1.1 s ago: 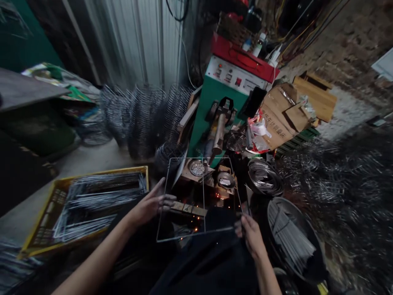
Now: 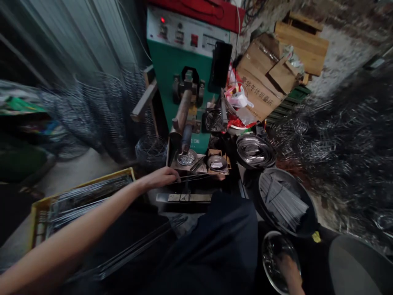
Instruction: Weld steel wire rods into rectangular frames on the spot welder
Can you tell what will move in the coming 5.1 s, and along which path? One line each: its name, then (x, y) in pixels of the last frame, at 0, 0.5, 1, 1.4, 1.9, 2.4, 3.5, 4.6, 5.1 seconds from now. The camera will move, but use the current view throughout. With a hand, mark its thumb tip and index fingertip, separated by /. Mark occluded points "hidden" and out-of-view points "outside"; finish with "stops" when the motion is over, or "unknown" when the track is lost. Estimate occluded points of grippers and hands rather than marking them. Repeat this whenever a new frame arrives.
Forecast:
rectangular wire frame with crossbar: (198, 176) (188, 175) (182, 168) (171, 168) (172, 166) (174, 162) (177, 158) (139, 182) outside
short metal pin: hidden hidden (226, 183) (176, 169) (176, 168) (178, 165) (181, 159) hidden hidden
left hand: (177, 179)/(179, 183) (174, 183)/(173, 190) (157, 185)/(158, 192) (148, 188)/(150, 196) (150, 186)/(152, 194) (154, 181)/(156, 190) (158, 176)/(161, 182) (134, 196)/(133, 200) outside
right hand: (277, 256)/(278, 261) (271, 259)/(274, 264) (228, 183)/(229, 185) (175, 168)/(178, 173) (176, 166)/(178, 170) (179, 162)/(182, 166) (181, 158)/(184, 163) (218, 189)/(221, 188) (218, 189)/(224, 189)

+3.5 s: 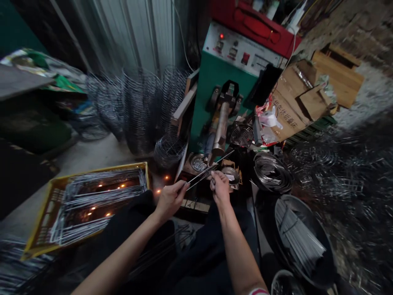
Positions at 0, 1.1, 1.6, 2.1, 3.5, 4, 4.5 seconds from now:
rectangular wire frame with crossbar: (208, 170) (169, 190) outside hidden hidden hidden hidden
rectangular steel wire frame: hidden hidden hidden hidden hidden (110, 212) (183, 196)
left hand: (188, 187)/(187, 192) (162, 204)/(161, 208) outside (53, 229)/(53, 233) (150, 186)/(144, 189) (136, 187)/(132, 190) (172, 196)/(171, 201)
right hand: (212, 171)/(212, 176) (238, 209)/(239, 207) (235, 208)/(240, 209) (234, 207)/(238, 207) (278, 294)/outside unknown

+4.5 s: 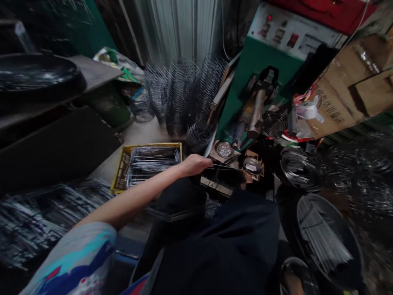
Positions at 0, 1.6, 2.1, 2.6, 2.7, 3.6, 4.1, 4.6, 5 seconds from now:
rectangular steel wire frame: (216, 169) hidden (234, 204) (231, 194) (232, 194) (234, 193) (235, 193) (232, 194) (228, 193)
straight steel wire rod: hidden hidden hidden hidden (255, 192) (243, 184) (240, 184) (236, 194) (234, 194)
right hand: (282, 269)/(287, 280) (311, 228)/(313, 234) (305, 226)/(308, 230) unknown

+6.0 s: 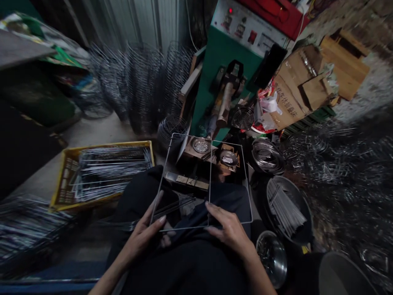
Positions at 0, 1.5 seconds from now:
rectangular steel wire frame: (204, 180) (209, 120)
straight steel wire rod: (210, 180) (211, 120)
left hand: (168, 217)/(158, 196) (184, 133)/(177, 123)
right hand: (209, 230)/(205, 204) (218, 142)/(221, 133)

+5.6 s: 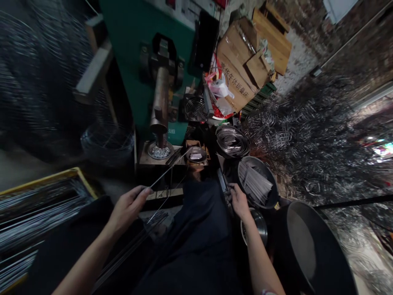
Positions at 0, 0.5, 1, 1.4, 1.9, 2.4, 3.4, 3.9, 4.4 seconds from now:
rectangular steel wire frame: (165, 182) (167, 180) (167, 174) (158, 167) (155, 164) (153, 162) (150, 162) stops
short metal pin: (229, 187) (194, 180) (170, 171) (163, 167) (160, 163) (159, 162) (157, 158) stops
left hand: (152, 190)/(150, 197) (161, 188)/(160, 196) (153, 192)/(156, 198) (143, 194)/(150, 192) (139, 191)/(147, 186) (138, 189)/(145, 183) (136, 186)/(145, 180) stops
right hand: (231, 191)/(227, 187) (197, 177)/(194, 176) (172, 169)/(174, 174) (166, 165)/(168, 172) (163, 160)/(165, 167) (161, 157)/(165, 165) (160, 154)/(166, 163) stops

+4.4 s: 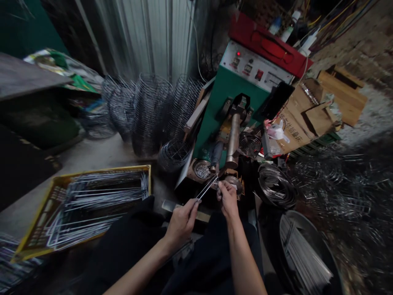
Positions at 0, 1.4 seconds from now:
rectangular steel wire frame: (208, 186) (220, 180)
short metal pin: (216, 184) (224, 178)
left hand: (198, 204)/(202, 201) (202, 187)/(198, 194)

